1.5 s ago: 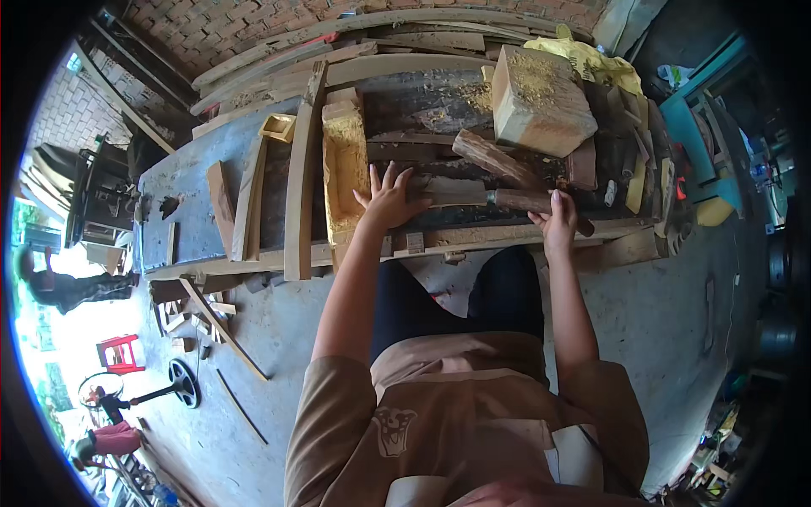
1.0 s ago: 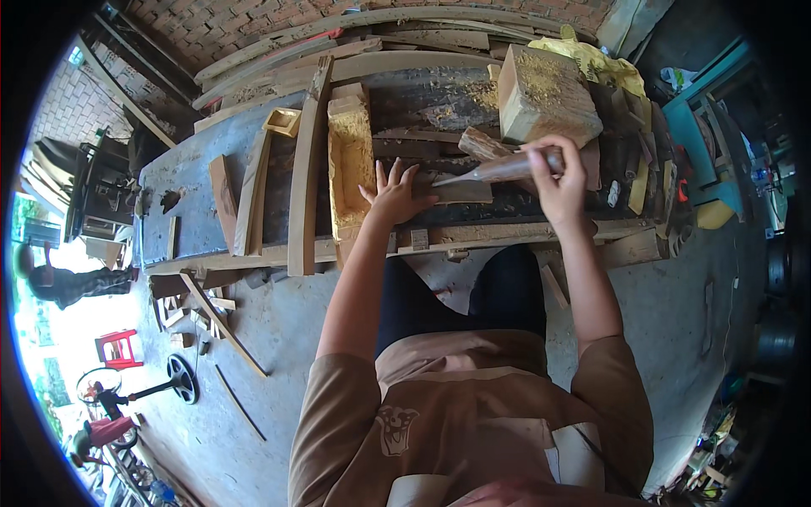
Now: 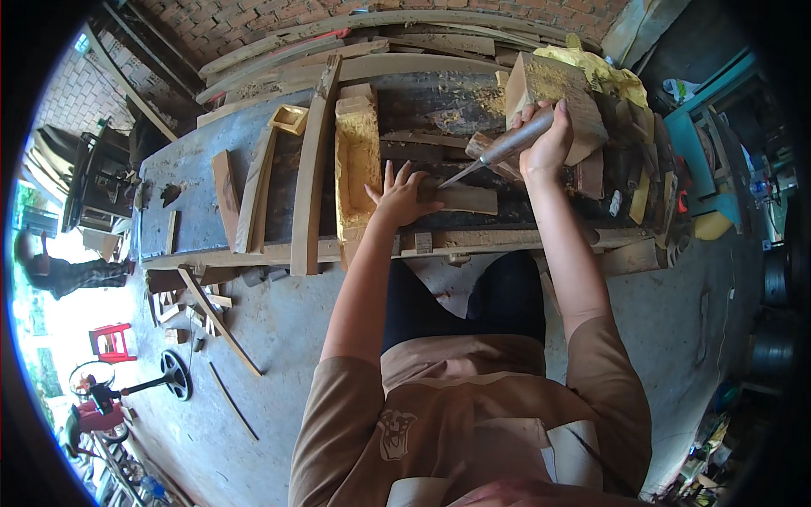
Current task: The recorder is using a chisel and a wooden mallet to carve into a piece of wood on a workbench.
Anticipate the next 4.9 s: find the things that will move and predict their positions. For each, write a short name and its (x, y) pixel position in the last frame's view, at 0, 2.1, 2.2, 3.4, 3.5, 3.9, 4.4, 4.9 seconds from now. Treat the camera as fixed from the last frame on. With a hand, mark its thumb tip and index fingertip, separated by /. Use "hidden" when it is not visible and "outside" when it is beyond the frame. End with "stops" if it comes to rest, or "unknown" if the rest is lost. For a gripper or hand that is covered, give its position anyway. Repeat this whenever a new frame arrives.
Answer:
wooden-handled chisel: (499, 150) (451, 124) (453, 125) (465, 126) (458, 124) (447, 123) (464, 129) (453, 135)
right hand: (564, 102)/(539, 105) (463, 45)/(452, 64) (466, 45)/(457, 63) (488, 59)/(468, 73) (476, 50)/(459, 68) (456, 49)/(443, 68) (486, 61)/(466, 78) (466, 73)/(446, 86)

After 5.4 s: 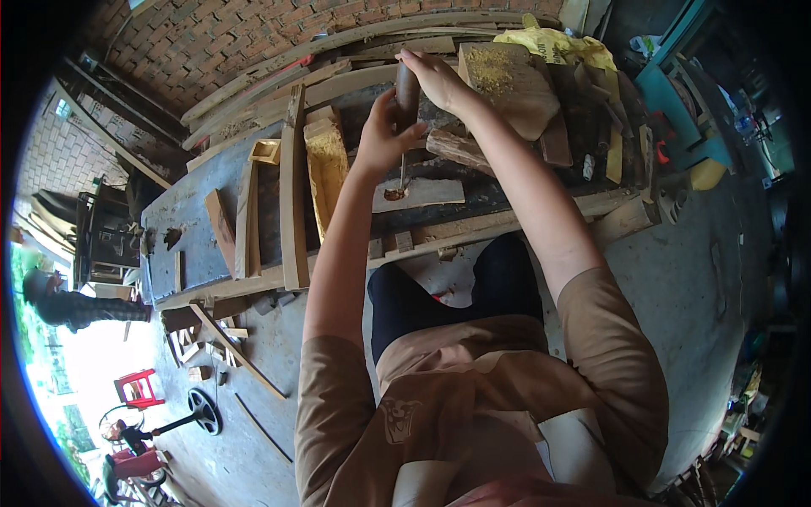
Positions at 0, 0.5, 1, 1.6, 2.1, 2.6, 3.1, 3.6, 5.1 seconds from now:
wooden club mallet: (488, 161) (500, 165) (505, 165) (495, 51) (487, 48) (511, 21) (502, 41) (504, 118) hidden
left hand: (426, 131)/(396, 98) (402, 100)/(393, 89) (414, 102)/(401, 89) (424, 103)/(411, 90) (421, 103)/(410, 90) (422, 105)/(414, 92) (428, 110)/(417, 95) (427, 110)/(413, 96) (420, 192)/(391, 169)
right hand: (401, 50)/(397, 66) (475, 164)/(487, 156) (500, 177)/(517, 159) (515, 72)/(512, 45) (518, 71)/(507, 44) (504, 49)/(500, 25) (508, 78)/(505, 51) (508, 139)/(516, 112) (394, 80)/(399, 85)

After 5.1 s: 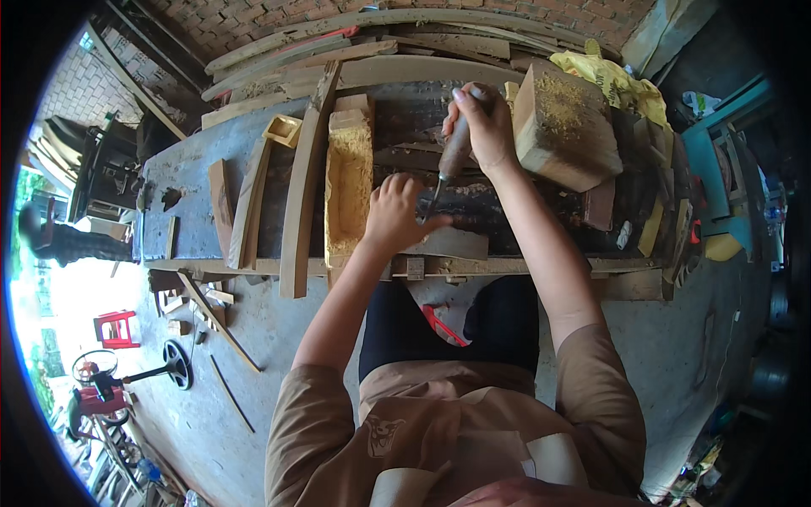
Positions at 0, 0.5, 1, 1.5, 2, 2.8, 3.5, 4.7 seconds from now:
wooden-handled chisel: (454, 155) (441, 154) (467, 156) (446, 174) (443, 176) (445, 187) (437, 192) (424, 191)
left hand: (446, 222)/(420, 187) (451, 242)/(410, 195) (451, 242)/(411, 198) (450, 237)/(415, 193) (450, 237)/(407, 200) (395, 199)/(387, 176) (397, 201)/(390, 180) (386, 198)/(402, 195)
right hand: (453, 95)/(456, 101) (439, 86)/(442, 93) (486, 93)/(488, 100) (437, 125)/(445, 119) (439, 130)/(442, 128) (437, 157)/(445, 150) (426, 168)/(431, 158) (412, 167)/(419, 158)

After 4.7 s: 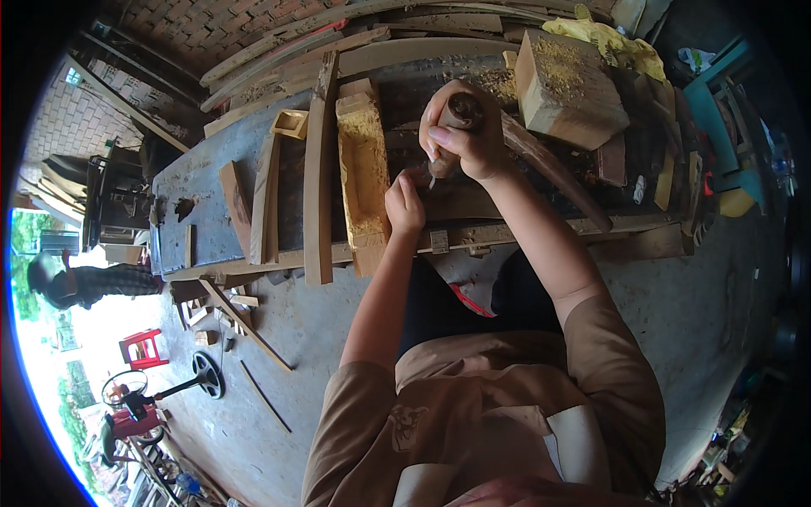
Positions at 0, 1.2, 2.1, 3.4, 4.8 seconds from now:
wooden-handled chisel: (446, 152) (445, 151) (394, 147) (378, 160) (387, 158)
wooden club mallet: (553, 167) (553, 167) (553, 167) (530, 143) (494, 20)
small flat board with carved hollow: (457, 203) (452, 204) (435, 206) (456, 202) (456, 202)
left hand: (405, 173)/(420, 170) (400, 173)/(421, 168) (356, 178)/(377, 151) (396, 119)/(380, 126) (408, 131)/(390, 132)
right hand: (432, 130)/(437, 121) (432, 124)/(423, 120) (365, 150)/(371, 128) (548, 164)/(565, 138) (533, 98)/(521, 40)

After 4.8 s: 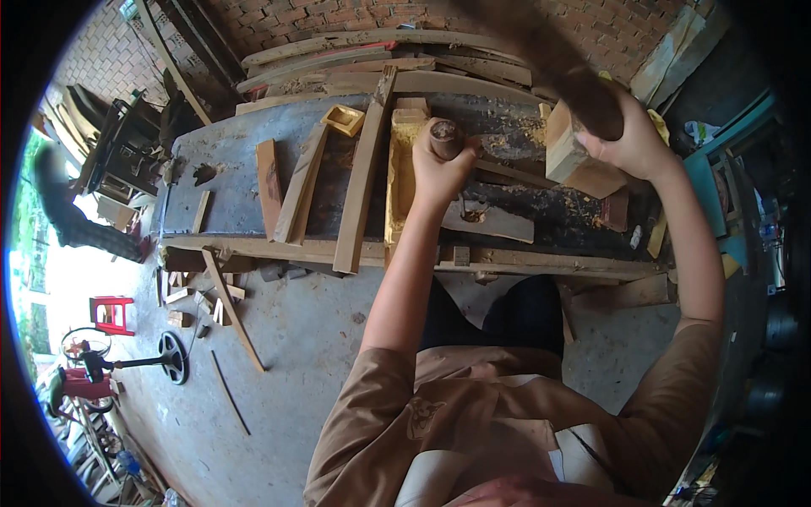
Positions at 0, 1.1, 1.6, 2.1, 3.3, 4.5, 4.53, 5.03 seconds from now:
wooden-handled chisel: (450, 165) (461, 168) (461, 161) (459, 159) (432, 166) (444, 163) (445, 163) (469, 153)
wooden club mallet: (573, 79) (560, 122) (552, 202) (551, 190) (562, 206) stops
left hand: (473, 146)/(458, 143) (486, 151)/(474, 145) (486, 148)/(475, 145) (483, 142)/(470, 139) (425, 144)/(417, 138) (445, 118)/(435, 129) (445, 118)/(435, 129) (485, 114)/(472, 119)
right hand: (583, 138)/(580, 96) (579, 183)/(586, 146) (555, 226)/(570, 212) (536, 210)/(554, 187) unknown

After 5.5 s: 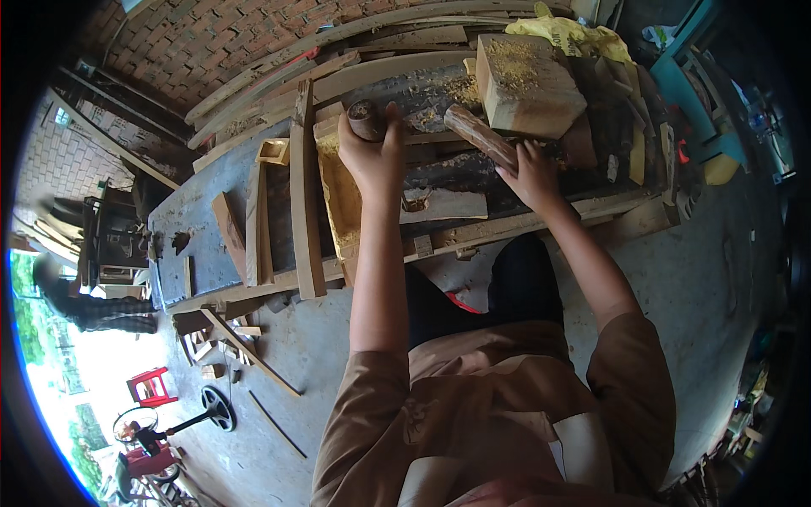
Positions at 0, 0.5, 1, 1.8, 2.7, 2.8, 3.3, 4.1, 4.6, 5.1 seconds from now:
wooden-handled chisel: (378, 152) (371, 163) (363, 176) (370, 172) (355, 180) (351, 182) (347, 182) (329, 219) (337, 201) (358, 160)
wooden club mallet: (511, 157) (501, 142) (463, 84) (442, 85) (494, 138) stops
left hand: (393, 107)/(378, 111) (383, 129)/(371, 134) (377, 143)/(363, 144) (389, 140)/(376, 141) (364, 145)/(354, 153) (359, 146)/(350, 154) (347, 155)/(341, 163) (282, 206)/(284, 216) (292, 181)/(291, 184) (364, 123)/(330, 131)
right hand: (504, 170)/(521, 143) (518, 161)/(529, 129) (526, 124)/(515, 68) (503, 147)/(507, 89) (505, 165)/(519, 146) (503, 163)/(517, 146) (460, 169)/(468, 139) (435, 218)/(436, 180) (435, 218)/(435, 181) unknown

